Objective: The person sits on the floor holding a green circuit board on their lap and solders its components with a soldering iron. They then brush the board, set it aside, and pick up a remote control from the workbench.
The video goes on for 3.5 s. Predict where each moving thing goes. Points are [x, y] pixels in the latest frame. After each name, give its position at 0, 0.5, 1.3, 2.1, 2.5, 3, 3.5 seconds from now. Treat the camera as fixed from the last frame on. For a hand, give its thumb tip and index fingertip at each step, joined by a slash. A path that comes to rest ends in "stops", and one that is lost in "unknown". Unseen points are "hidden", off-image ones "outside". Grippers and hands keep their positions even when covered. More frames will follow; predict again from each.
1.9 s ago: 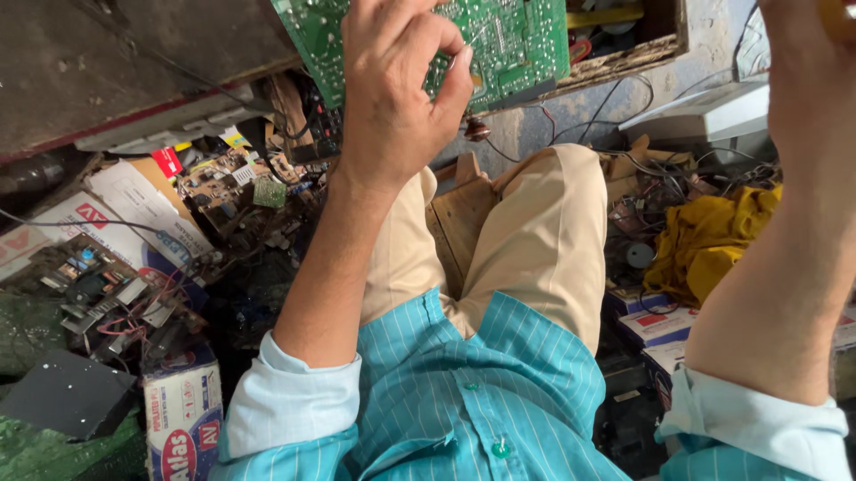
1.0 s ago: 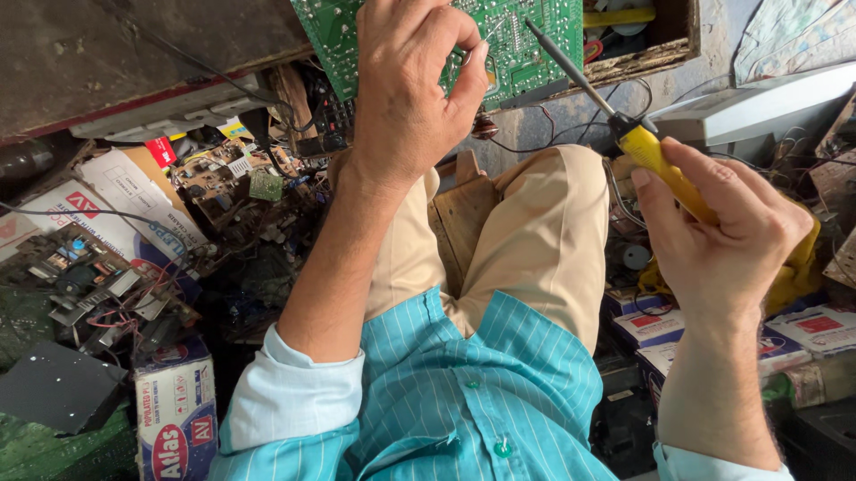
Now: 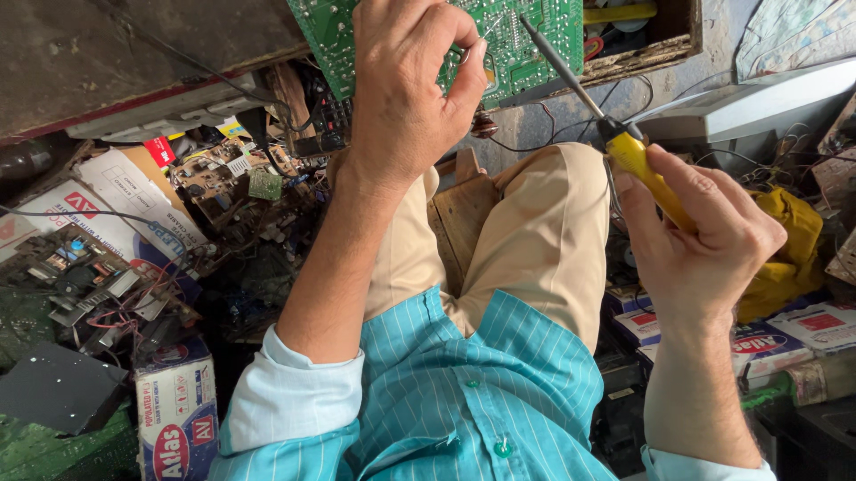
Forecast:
yellow-handled soldering iron: [622, 147] [648, 162] [666, 184] [680, 196] [686, 198] [680, 204] [689, 205]
thin solder wire: [492, 28] [526, 53] [564, 79] [591, 100] [596, 102] [600, 108] [604, 111]
left hand: [474, 50]/[468, 50] [502, 69]/[498, 70] [544, 93]/[544, 95] [570, 111]/[571, 114] [573, 111]/[574, 117] [579, 117]/[581, 121] [582, 120]/[583, 123]
right hand: [633, 175]/[664, 148] [651, 187]/[680, 162] [674, 207]/[700, 185] [687, 218]/[711, 199] [690, 218]/[715, 201] stops

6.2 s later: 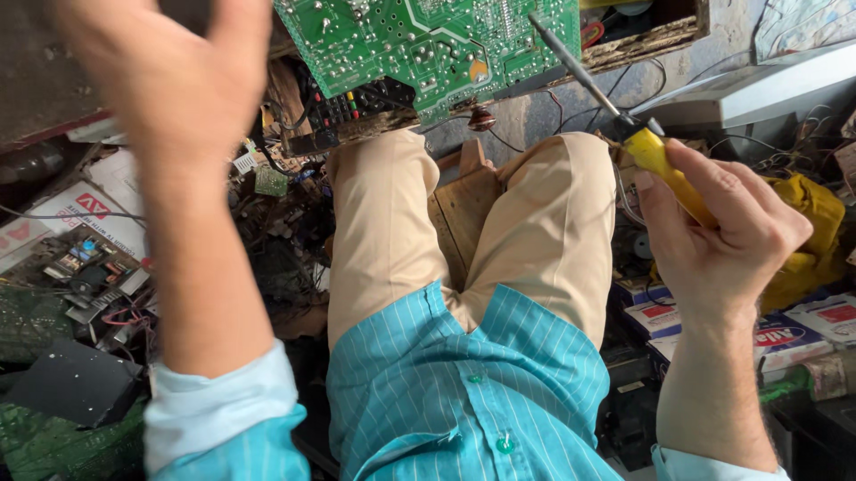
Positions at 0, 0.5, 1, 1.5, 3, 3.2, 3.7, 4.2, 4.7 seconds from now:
yellow-handled soldering iron: [642, 144] [631, 138] [633, 148] [629, 142] [622, 145] [620, 145] [600, 157] [610, 175] [684, 187]
large green circuit board: [435, 40] [437, 35] [444, 32] [441, 29] [439, 27] [439, 28] [431, 29] [422, 25] [480, 16]
left hand: [253, 34]/outside [349, 37]/outside [330, 23]/outside [314, 15]/outside [309, 12]/outside [308, 12]/outside [303, 13]/outside [300, 17]/outside [325, 14]/outside
right hand: [654, 173]/[678, 147] [644, 160]/[666, 135] [642, 172]/[670, 146] [639, 166]/[665, 137] [627, 171]/[654, 143] [624, 172]/[653, 144] [606, 178]/[631, 155] [617, 206]/[647, 183] [685, 228]/[719, 202]

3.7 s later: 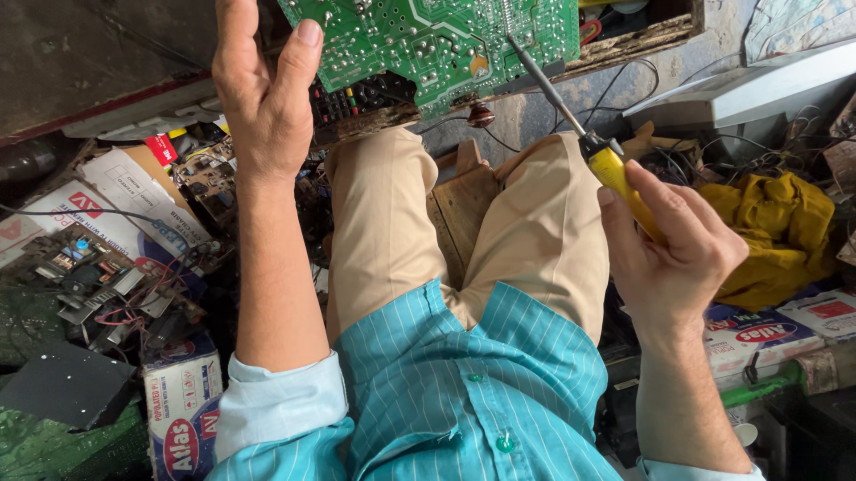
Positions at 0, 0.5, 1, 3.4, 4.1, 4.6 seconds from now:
yellow-handled soldering iron: [605, 164] [615, 182] [692, 195] hidden outside [678, 229]
large green circuit board: [435, 37] [424, 32] [489, 21] outside outside outside
left hand: [310, 23]/outside [306, 27]/outside [334, 25]/outside [319, 13]/outside [363, 34]/outside [373, 47]/outside
right hand: [611, 185]/[636, 162] [622, 213]/[652, 190] [693, 235]/[727, 210] unknown

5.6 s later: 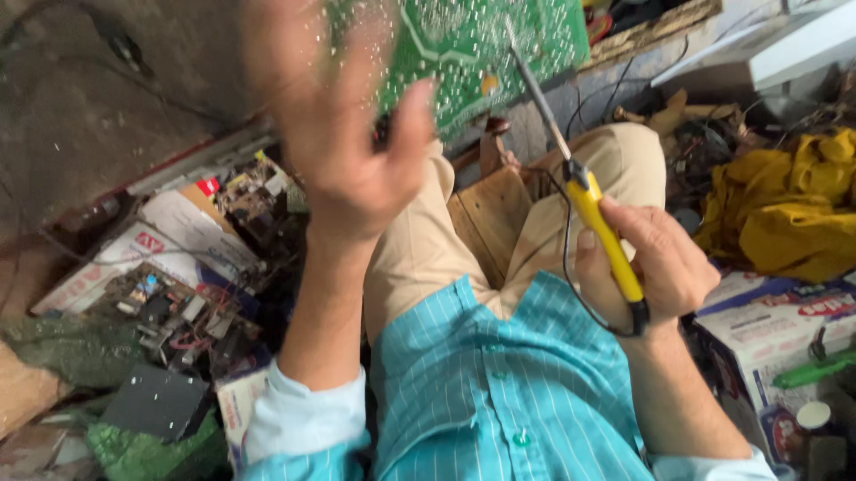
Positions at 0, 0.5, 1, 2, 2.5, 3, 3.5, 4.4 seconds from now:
large green circuit board: [448, 47] [486, 36] [489, 37] [486, 38] [487, 38] [488, 40] [489, 44] [493, 46]
left hand: [421, 76]/[382, 12] [466, 49]/outside [467, 50]/outside [461, 58]/outside [463, 62]/outside [467, 61]/outside stops

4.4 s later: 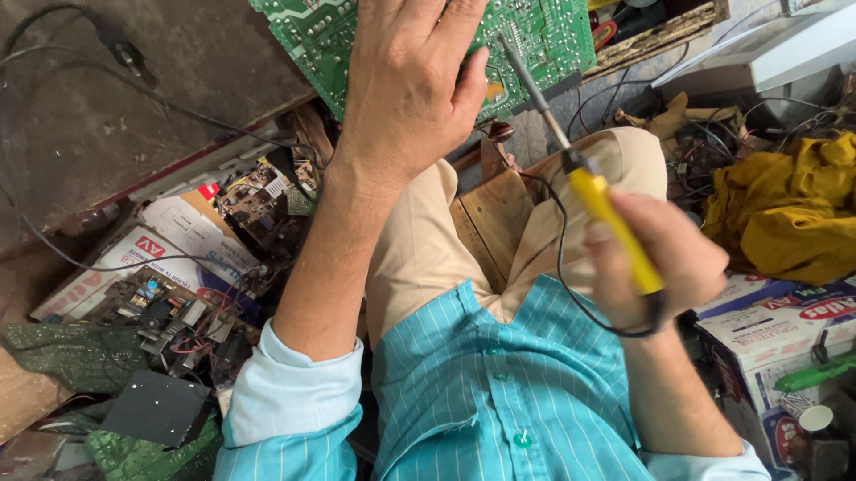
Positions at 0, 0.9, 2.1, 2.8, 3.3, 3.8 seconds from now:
yellow-handled soldering iron: [586, 184] [832, 76] hidden hidden hidden hidden
large green circuit board: [492, 37] [488, 27] outside [522, 12] [490, 38] [490, 38]
amber-handled screwdriver: hidden hidden hidden hidden [687, 15] [667, 33]
left hand: [469, 57]/outside [464, 35]/outside [529, 28]/outside [492, 17]/outside [558, 91]/[552, 24] [579, 101]/[568, 85]
right hand: [608, 220]/[622, 197] [781, 110]/[815, 91] [511, 143]/[506, 124] unknown

